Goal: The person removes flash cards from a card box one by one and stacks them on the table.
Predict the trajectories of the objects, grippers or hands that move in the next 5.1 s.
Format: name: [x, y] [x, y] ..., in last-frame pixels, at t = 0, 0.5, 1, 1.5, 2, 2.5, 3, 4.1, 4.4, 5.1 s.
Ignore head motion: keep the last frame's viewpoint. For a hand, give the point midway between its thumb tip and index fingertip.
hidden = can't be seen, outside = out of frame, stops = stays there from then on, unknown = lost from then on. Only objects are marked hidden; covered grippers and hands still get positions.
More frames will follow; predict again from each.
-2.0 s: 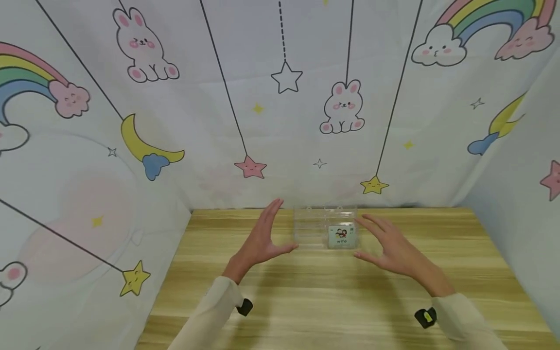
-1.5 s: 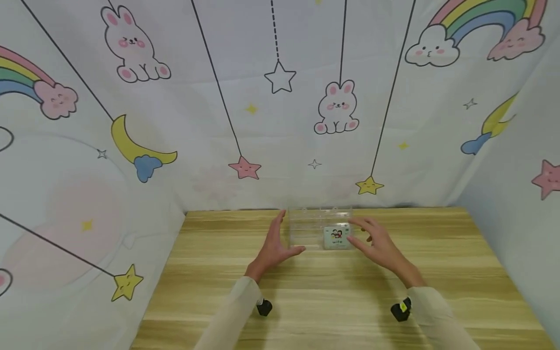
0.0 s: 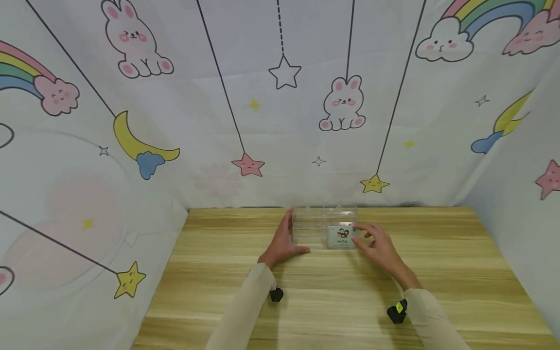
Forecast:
pale green 'wife' flash card: [342, 236] [344, 237] [345, 235] [350, 229] [355, 244] [359, 269] [357, 273] stops
right hand: [347, 232] [349, 234] [350, 233] [354, 226] [358, 238] [358, 259] [354, 269] [355, 254] [350, 240] [347, 237]

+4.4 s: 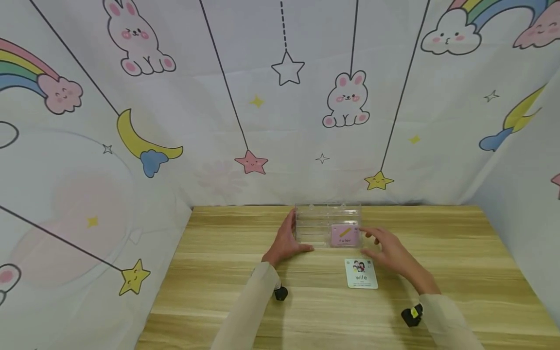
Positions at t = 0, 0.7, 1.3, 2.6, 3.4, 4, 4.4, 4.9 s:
pink 'ruler' flash card: [345, 235] [345, 235] [346, 235] [347, 234] [353, 231] [358, 239] [358, 256] [361, 268]
right hand: [354, 238] [351, 235] [351, 235] [348, 233] [351, 229] [354, 234] [355, 249] [357, 259]

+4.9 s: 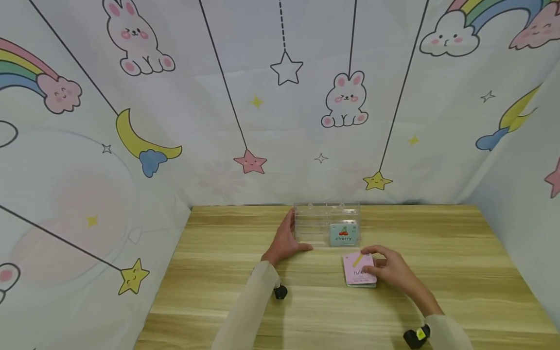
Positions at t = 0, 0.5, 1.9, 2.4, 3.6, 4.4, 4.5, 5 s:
right hand: [355, 259] [356, 261] [354, 265] [353, 266] [350, 234] stops

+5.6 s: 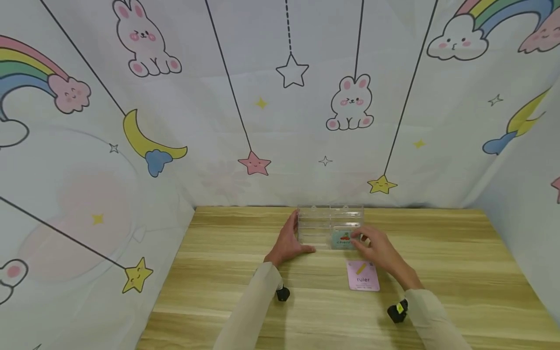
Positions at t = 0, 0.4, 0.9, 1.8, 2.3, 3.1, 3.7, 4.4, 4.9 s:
light blue 'cherry' flash card: [346, 239] [348, 234] [355, 237] [363, 251] [366, 263] [363, 273] stops
right hand: [345, 238] [346, 233] [350, 233] [356, 246] [359, 257] [358, 265] stops

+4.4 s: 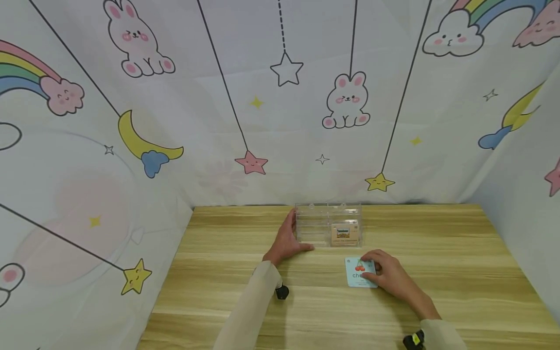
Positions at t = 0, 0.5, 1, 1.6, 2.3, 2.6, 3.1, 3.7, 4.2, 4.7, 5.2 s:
right hand: [354, 265] [354, 264] [354, 263] [354, 257] [351, 231] [350, 230] [351, 231] [350, 230] [349, 233] [343, 236] [344, 232]

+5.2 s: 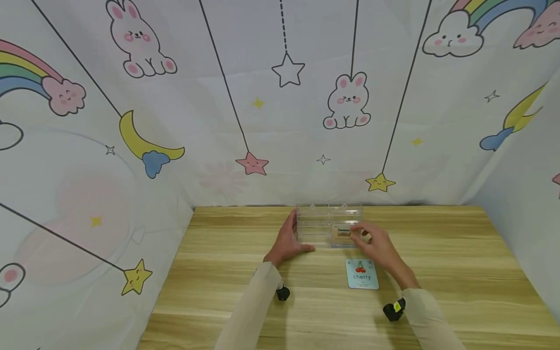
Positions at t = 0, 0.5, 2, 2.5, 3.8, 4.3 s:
peach picture flash card: [347, 232] [349, 233] [362, 266] [363, 271] stops
right hand: [345, 233] [347, 231] [357, 256] [357, 262] stops

